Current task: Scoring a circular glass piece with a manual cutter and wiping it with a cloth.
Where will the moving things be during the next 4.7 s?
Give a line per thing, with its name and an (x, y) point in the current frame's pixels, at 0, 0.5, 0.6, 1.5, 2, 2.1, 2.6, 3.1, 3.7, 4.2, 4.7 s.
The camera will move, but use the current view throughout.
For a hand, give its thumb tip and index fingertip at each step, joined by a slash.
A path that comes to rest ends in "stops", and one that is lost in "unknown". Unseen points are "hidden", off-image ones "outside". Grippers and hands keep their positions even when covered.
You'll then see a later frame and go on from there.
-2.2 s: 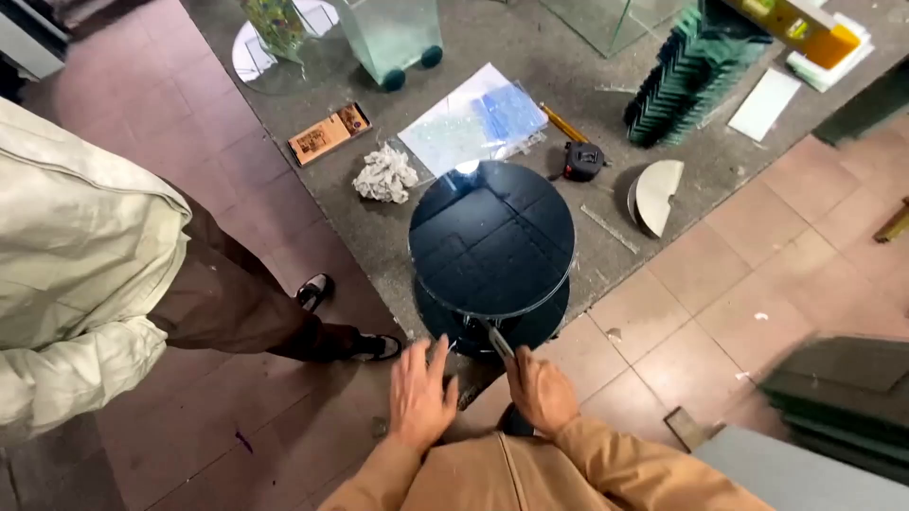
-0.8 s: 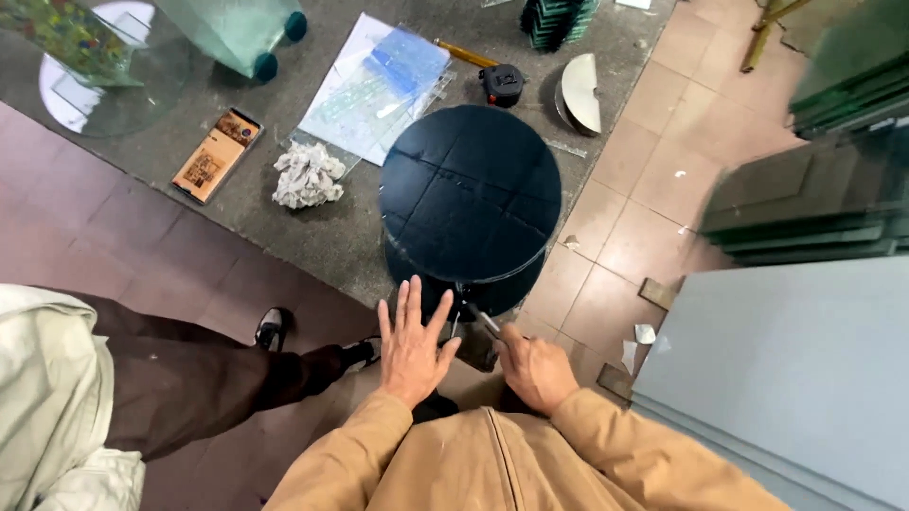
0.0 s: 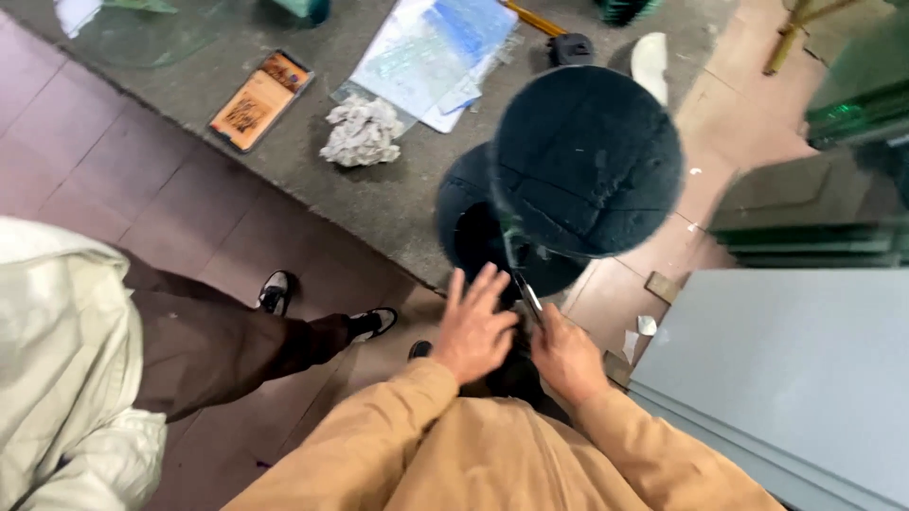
silver utility knife: (530, 298) (530, 293) (540, 285) (559, 304) (536, 331) (538, 331) (536, 332) (543, 328) (546, 326) (553, 284) (540, 281)
left hand: (513, 333)/(514, 323) (498, 302)/(477, 250) (496, 277)/(470, 227) (491, 272)/(471, 230) (526, 320)/(546, 345) (523, 318)/(548, 345) (528, 324)/(555, 346) (532, 324)/(568, 347) (530, 317)/(567, 332) (488, 293)/(465, 248) (495, 291)/(461, 250)
right hand: (535, 333)/(544, 324) (532, 310)/(541, 327) (536, 300)/(541, 323) (568, 319)/(559, 344) (549, 358)/(552, 357) (545, 363)/(551, 352) (539, 360)/(541, 361) (547, 361)/(544, 352) (544, 357)/(547, 325) (559, 313)/(559, 277) (546, 305)/(546, 267)

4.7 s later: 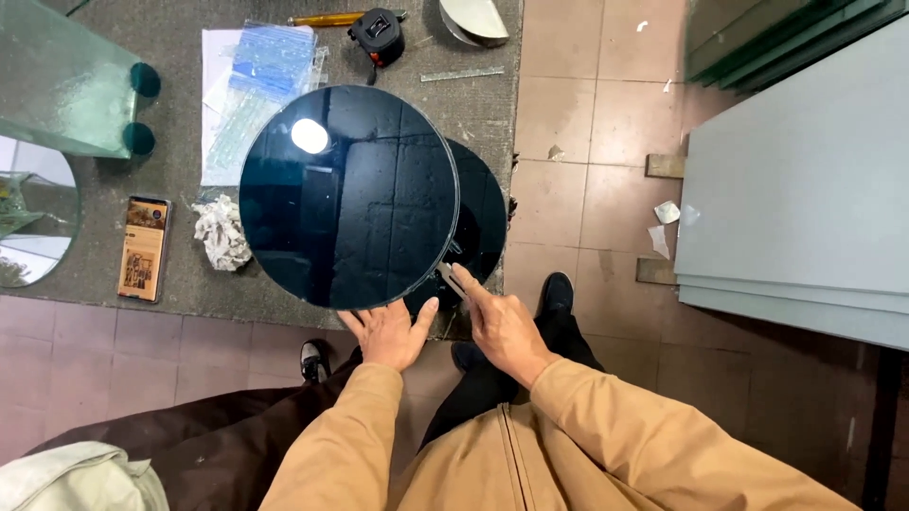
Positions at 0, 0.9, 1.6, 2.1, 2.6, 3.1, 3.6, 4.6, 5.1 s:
left hand: (435, 303)/(391, 277) (434, 300)/(390, 273) (433, 304)/(392, 281) (439, 305)/(397, 294) (439, 304)/(402, 281) stops
right hand: (474, 303)/(455, 265) (488, 302)/(460, 269) (488, 317)/(471, 274) (473, 327)/(462, 283) (481, 323)/(466, 276) (475, 315)/(459, 271) (470, 300)/(453, 260) (468, 318)/(438, 278) (473, 321)/(440, 273)

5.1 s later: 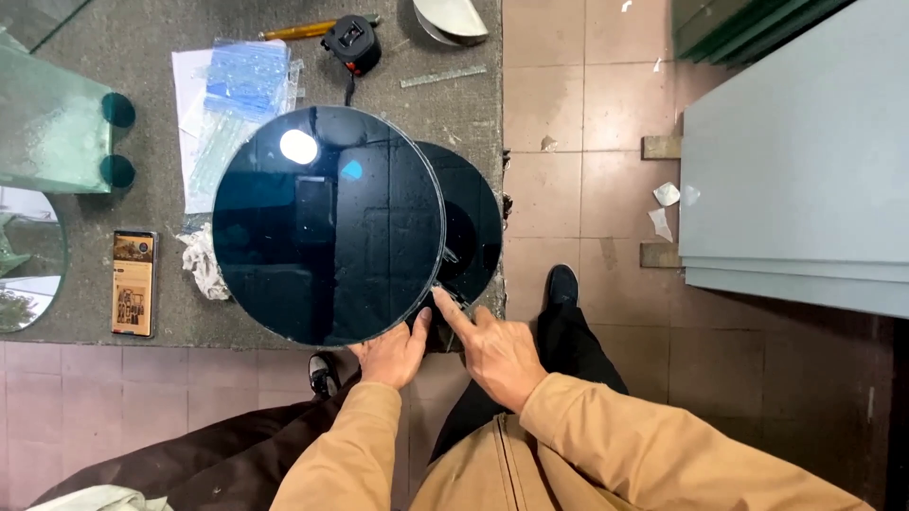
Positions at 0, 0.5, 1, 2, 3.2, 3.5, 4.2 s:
silver utility knife: (454, 302) (452, 302) (448, 295) (450, 299) (451, 296) (468, 293) (473, 268)
right hand: (475, 333)/(437, 288) (475, 340)/(435, 292) (473, 333)/(448, 282) (470, 315)/(449, 283) (471, 312)/(449, 277) (479, 315)/(447, 284) (492, 263)/(452, 269)

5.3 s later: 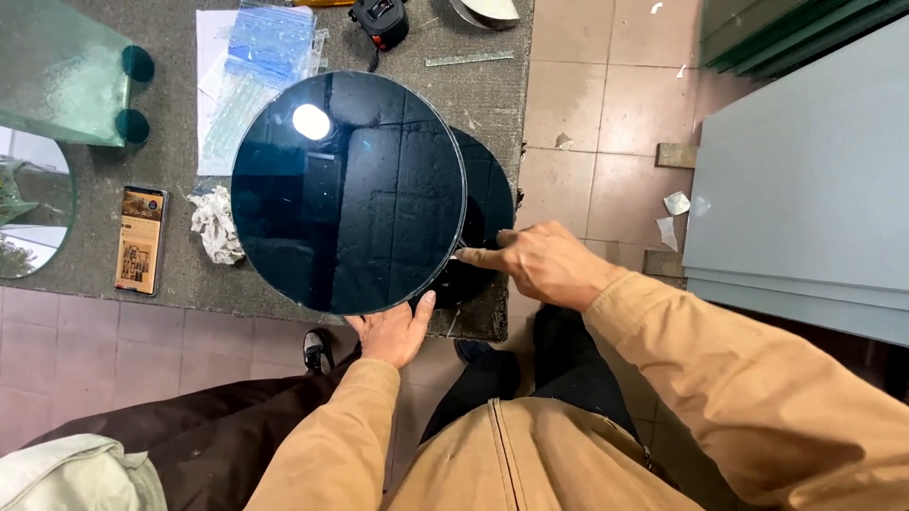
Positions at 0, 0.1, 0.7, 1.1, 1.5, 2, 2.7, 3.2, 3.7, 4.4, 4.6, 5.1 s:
right hand: (511, 251)/(460, 254) (515, 257)/(462, 250) (515, 264)/(462, 256) (519, 268)/(464, 256) (511, 267)/(458, 258) (511, 261)/(462, 256) (515, 257)/(460, 248) (528, 282)/(479, 268) (507, 279)/(462, 256) (506, 276)/(455, 261) (522, 283)/(468, 273) (504, 296)/(475, 259)

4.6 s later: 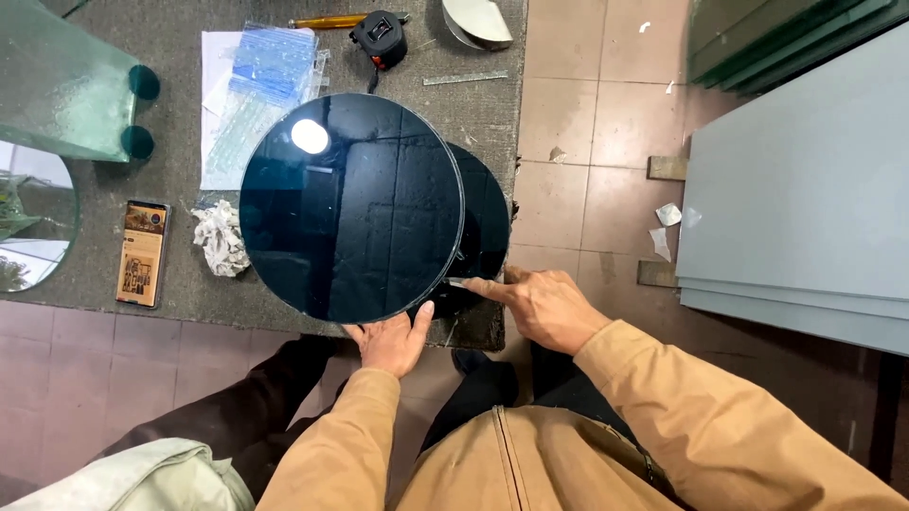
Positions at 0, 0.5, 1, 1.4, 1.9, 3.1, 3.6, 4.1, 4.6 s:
silver utility knife: (470, 284) (470, 279) (468, 284) (477, 284) (467, 302) (467, 302) (463, 300) (469, 310) (463, 306)
right hand: (518, 293)/(465, 284) (501, 306)/(472, 270) (498, 315)/(467, 275) (513, 327)/(479, 283) (504, 338)/(466, 300) (483, 324)/(471, 294) (472, 315)/(460, 279) (487, 329)/(476, 296) (475, 325)/(464, 290)

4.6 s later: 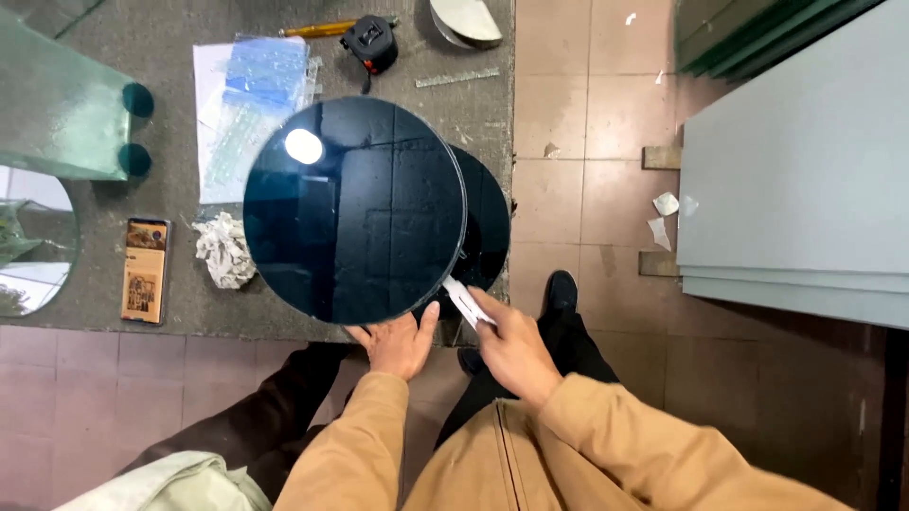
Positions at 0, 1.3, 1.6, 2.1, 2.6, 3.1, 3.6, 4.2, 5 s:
silver utility knife: (467, 304) (478, 288) (464, 296) (465, 295) (458, 290) (464, 299) (462, 301) (472, 269) (471, 262)
right hand: (481, 322)/(467, 288) (506, 322)/(486, 277) (491, 328)/(467, 286) (494, 326)/(472, 285) (481, 312)/(459, 274) (469, 330)/(445, 286) (464, 334)/(444, 289) (503, 280)/(463, 258) (504, 260)/(455, 253)

